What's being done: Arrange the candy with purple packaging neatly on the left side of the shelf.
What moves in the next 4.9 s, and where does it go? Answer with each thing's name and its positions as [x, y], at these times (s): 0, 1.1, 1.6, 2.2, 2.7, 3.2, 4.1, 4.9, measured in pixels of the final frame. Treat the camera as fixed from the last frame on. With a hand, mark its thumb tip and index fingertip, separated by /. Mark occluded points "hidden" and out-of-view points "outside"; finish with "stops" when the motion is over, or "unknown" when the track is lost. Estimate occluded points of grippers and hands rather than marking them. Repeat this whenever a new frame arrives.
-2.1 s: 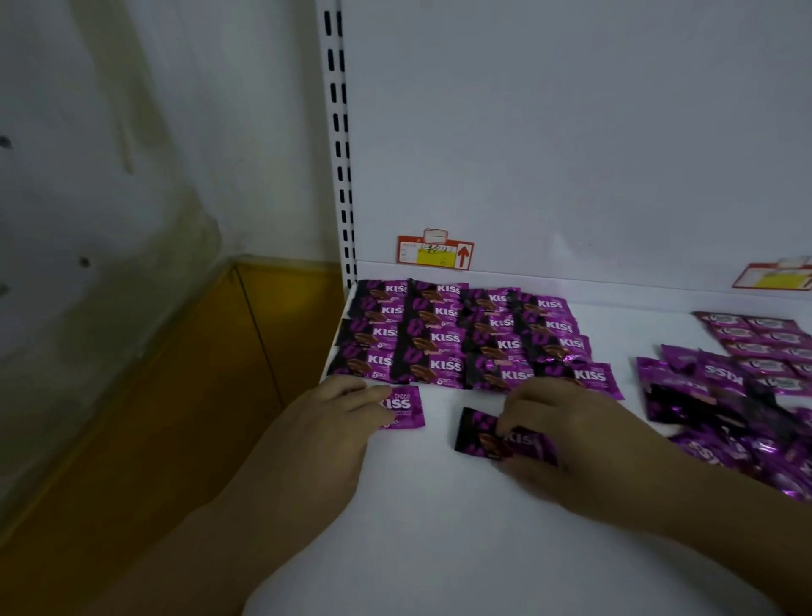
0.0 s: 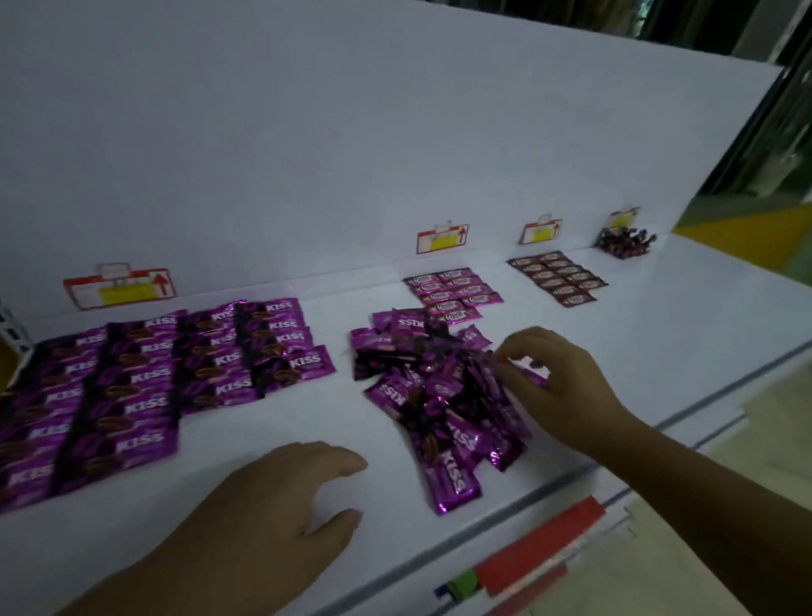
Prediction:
purple KISS candy packet: hidden [378, 417] [347, 404] [276, 472] [291, 445] [250, 416] [225, 419] [217, 419]
purple KISS candy packet: hidden hidden [442, 427] [401, 432] [349, 396] [331, 385] [311, 393] [304, 393]
left hand: [369, 505]/[378, 462] [408, 441]/[399, 402] [387, 435]/[344, 380] [266, 486]/[279, 418] [290, 472]/[296, 473] [306, 447]/[282, 383] [274, 469]/[259, 453] [267, 484]/[251, 446]
right hand: [499, 369]/[492, 366] [513, 407]/[523, 400] [426, 444]/[431, 397] [398, 462]/[397, 426] [342, 422]/[341, 394] [322, 404]/[317, 378] [302, 408]/[290, 386] [306, 411]/[294, 393]

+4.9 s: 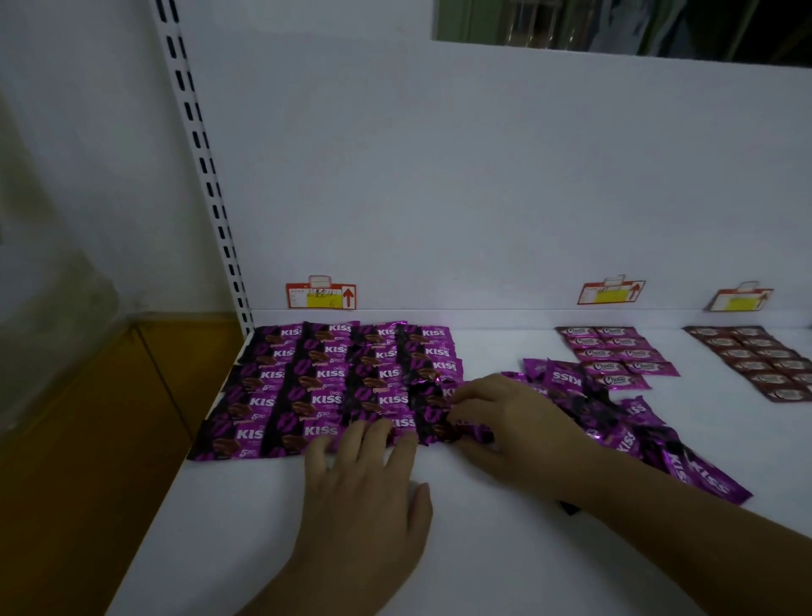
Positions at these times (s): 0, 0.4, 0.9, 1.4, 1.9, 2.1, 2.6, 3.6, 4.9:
purple KISS candy packet: hidden hidden hidden hidden [635, 474] [599, 444] [601, 452] [614, 446] [238, 483]
purple KISS candy packet: hidden hidden hidden hidden hidden hidden [691, 461] [725, 442] [352, 500]
left hand: [419, 505]/[405, 462] [553, 530]/[562, 480] [658, 547]/[686, 520] [712, 550]/[689, 536] [654, 464]/[642, 462] [598, 432]/[619, 435] [590, 444]/[638, 440] [596, 443]/[640, 434] [264, 531]/[273, 461]
right hand: [456, 444]/[447, 422] [665, 437]/[656, 425] [722, 484]/[728, 465] [711, 464]/[720, 442] [668, 469]/[673, 437] [674, 466]/[678, 448] [678, 462]/[684, 451] [769, 449]/[765, 445] [338, 534]/[342, 511]

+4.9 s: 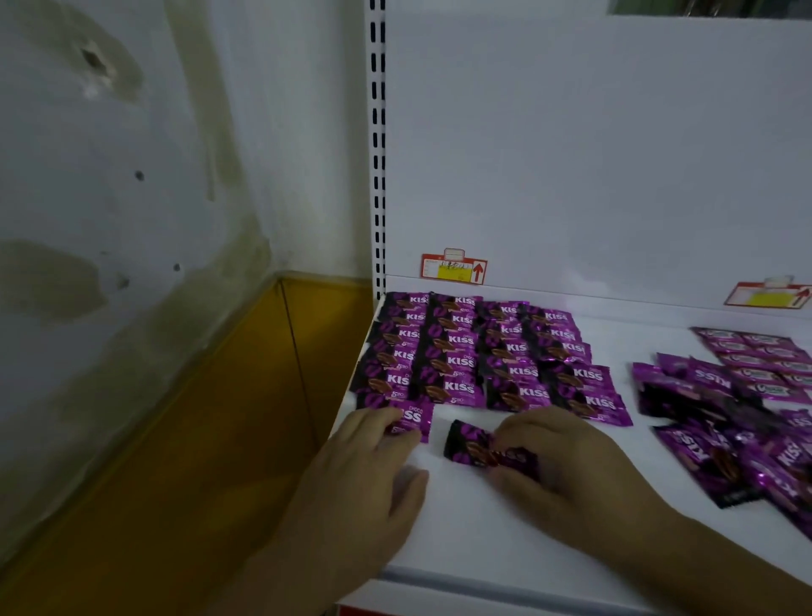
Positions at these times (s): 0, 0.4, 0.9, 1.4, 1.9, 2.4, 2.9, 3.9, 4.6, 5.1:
purple KISS candy packet: [395, 417] [384, 416] [382, 413] [379, 413] stops
purple KISS candy packet: [492, 451] [454, 427] [451, 422] [447, 419] stops
purple KISS candy packet: hidden hidden hidden hidden hidden [700, 451] [683, 475] [626, 461] [567, 448] [536, 434]
purple KISS candy packet: hidden hidden hidden hidden hidden outside outside [767, 527] [701, 522] [666, 460]
left hand: [431, 456]/[429, 402] [423, 453]/[415, 394] [422, 453]/[412, 390] [419, 459]/[413, 407] [573, 485]/[602, 456] [763, 511]/[759, 452] [749, 520]/[703, 447] [663, 480]/[670, 444] [656, 528]/[617, 442] [626, 514]/[583, 427]
right hand: [491, 473]/[491, 456] [456, 448]/[450, 426] [456, 444]/[446, 425] [455, 441]/[445, 419] [631, 464]/[618, 439] outside outside outside/[780, 535] [728, 543]/[684, 506] [669, 480]/[676, 456]

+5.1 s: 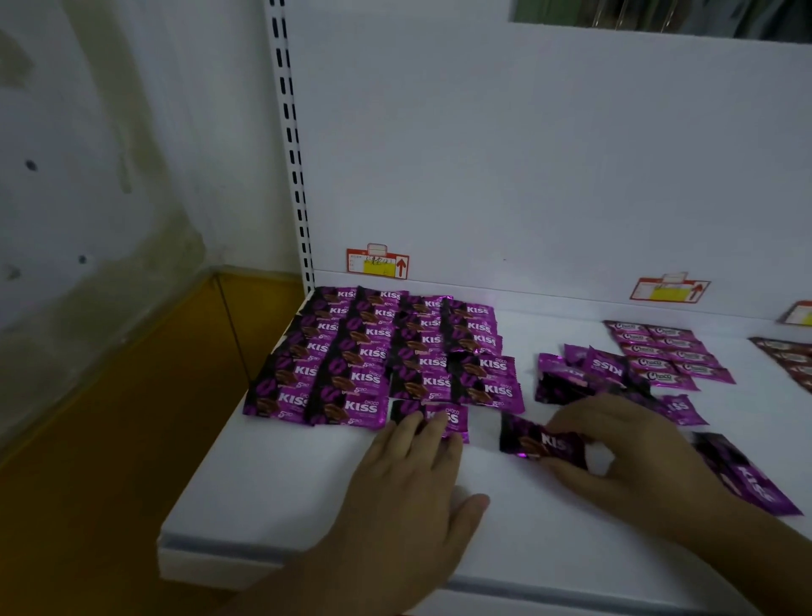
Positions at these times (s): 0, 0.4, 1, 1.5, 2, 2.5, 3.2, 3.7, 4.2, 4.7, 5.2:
purple KISS candy packet: [543, 442] [497, 425] stops
purple KISS candy packet: hidden [721, 492] [721, 492] [721, 492] [721, 492] [745, 511] [678, 509] [637, 483] [330, 462] [290, 466] [260, 438]
purple KISS candy packet: hidden [750, 474] [750, 474] [750, 474] [750, 474] [752, 464] [763, 469] [777, 449] [439, 480] [390, 486] [341, 446]
left hand: [488, 491]/[468, 413] [477, 477]/[440, 468] [472, 468]/[435, 471] [469, 507]/[450, 481] [700, 523]/[700, 494] [780, 575]/[747, 560] [682, 517]/[734, 487] [654, 471]/[663, 441] [326, 455]/[329, 440] [281, 479]/[310, 448] [246, 478]/[281, 415]
right hand: [536, 460]/[548, 437] [490, 439]/[498, 414] [489, 443]/[494, 420] [498, 433]/[502, 420] [763, 469]/[772, 458] [772, 474]/[766, 456] [745, 473]/[776, 481] [807, 456]/[795, 462] [467, 463]/[438, 454] [369, 519]/[384, 494] [330, 472]/[337, 451]

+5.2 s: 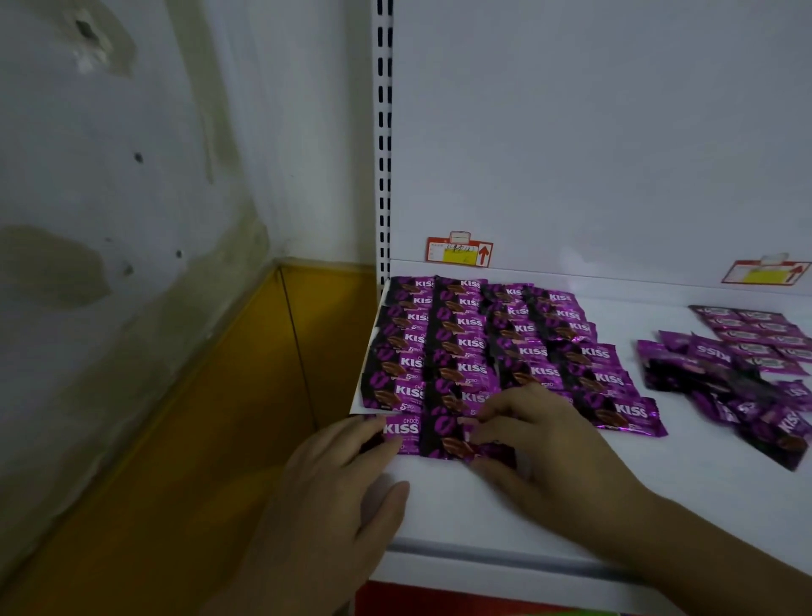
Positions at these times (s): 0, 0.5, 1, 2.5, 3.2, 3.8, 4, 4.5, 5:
purple KISS candy packet: hidden hidden hidden [688, 497] [660, 484] [588, 465] [606, 468] [569, 457] [550, 449]
purple KISS candy packet: hidden hidden hidden [759, 387] [765, 395] [785, 453] [739, 493] [716, 488] [731, 515]
left hand: [408, 473]/[415, 408] [415, 467]/[417, 432] [668, 473]/[673, 446] [720, 495]/[761, 485] [697, 485]/[720, 481] [621, 460]/[621, 439] [676, 515]/[675, 469] [681, 555]/[653, 458] [651, 543]/[629, 453]
right hand: [470, 464]/[471, 443] [469, 456]/[464, 440] [779, 444]/[777, 425] [758, 391]/[757, 360] [764, 428]/[801, 419] [792, 438]/[809, 442] [740, 533]/[746, 512] [738, 521]/[703, 498] [743, 542]/[706, 501]

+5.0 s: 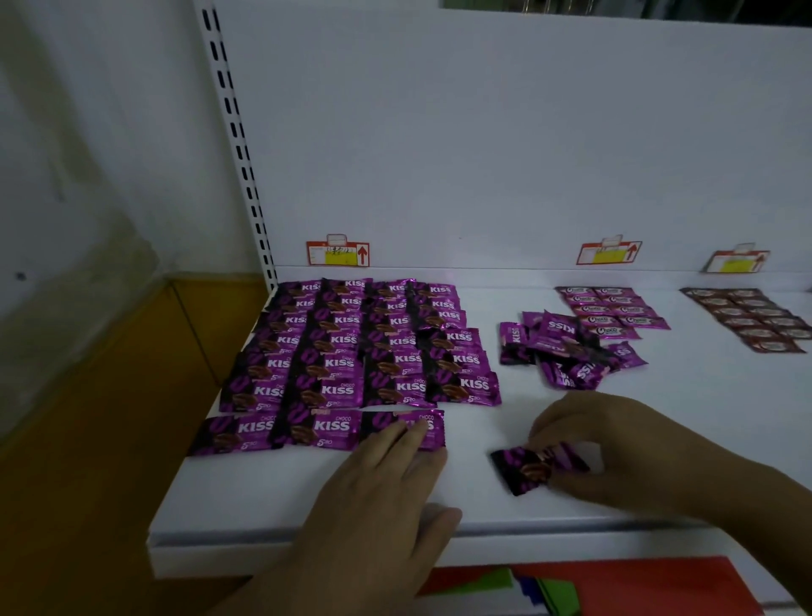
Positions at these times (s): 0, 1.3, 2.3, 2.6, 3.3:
purple KISS candy packet: [538, 465] [472, 422] stops
purple KISS candy packet: [514, 343] [514, 343] [514, 343] [516, 343] [513, 313]
purple KISS candy packet: hidden hidden hidden [595, 350] [624, 352]
left hand: [462, 498]/[457, 422] [361, 503]/[364, 418] [517, 417]/[519, 385] [515, 332]/[499, 317] [523, 315]/[522, 299]
right hand: [542, 486]/[519, 456] [470, 443]/[464, 411] [624, 376]/[620, 364] [575, 367]/[574, 332] [610, 346]/[607, 335]

